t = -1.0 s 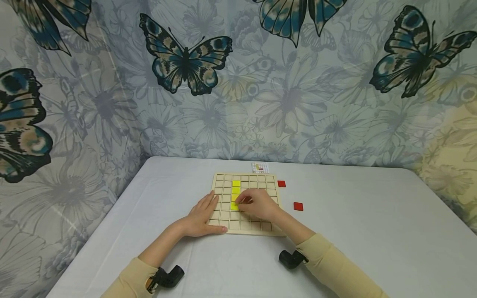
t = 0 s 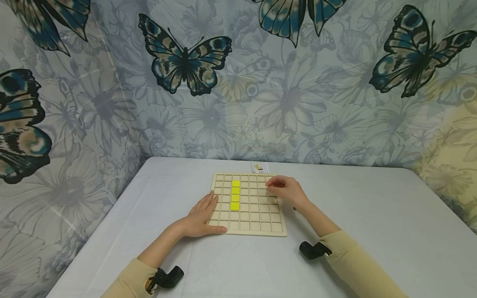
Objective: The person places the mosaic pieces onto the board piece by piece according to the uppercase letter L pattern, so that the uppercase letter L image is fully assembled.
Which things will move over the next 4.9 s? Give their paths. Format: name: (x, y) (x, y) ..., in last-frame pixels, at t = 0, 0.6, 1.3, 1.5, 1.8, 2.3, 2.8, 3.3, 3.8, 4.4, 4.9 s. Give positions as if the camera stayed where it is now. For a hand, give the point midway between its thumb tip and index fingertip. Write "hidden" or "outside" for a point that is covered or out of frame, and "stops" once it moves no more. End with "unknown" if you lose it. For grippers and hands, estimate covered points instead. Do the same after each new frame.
red square mosaic tile: (281, 184) (281, 184) (283, 186) (283, 187) (284, 188) (284, 188) (284, 188) (285, 189) (281, 191) (265, 198) (255, 203)
right hand: (274, 187) (284, 185) (289, 186) (289, 187) (290, 188) (290, 189) (291, 189) (291, 190) (288, 192) (272, 199) (261, 205)

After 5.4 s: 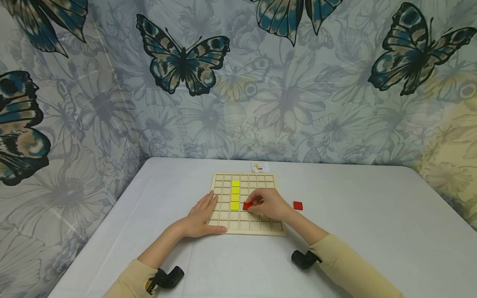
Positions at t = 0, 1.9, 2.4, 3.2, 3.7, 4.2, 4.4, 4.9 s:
red square mosaic tile: (298, 205) hidden hidden (297, 205) (298, 204) (297, 204) (295, 204) (285, 205)
right hand: (253, 208) (274, 206) (291, 205) (304, 207) (304, 207) (304, 205) (302, 205) (292, 206)

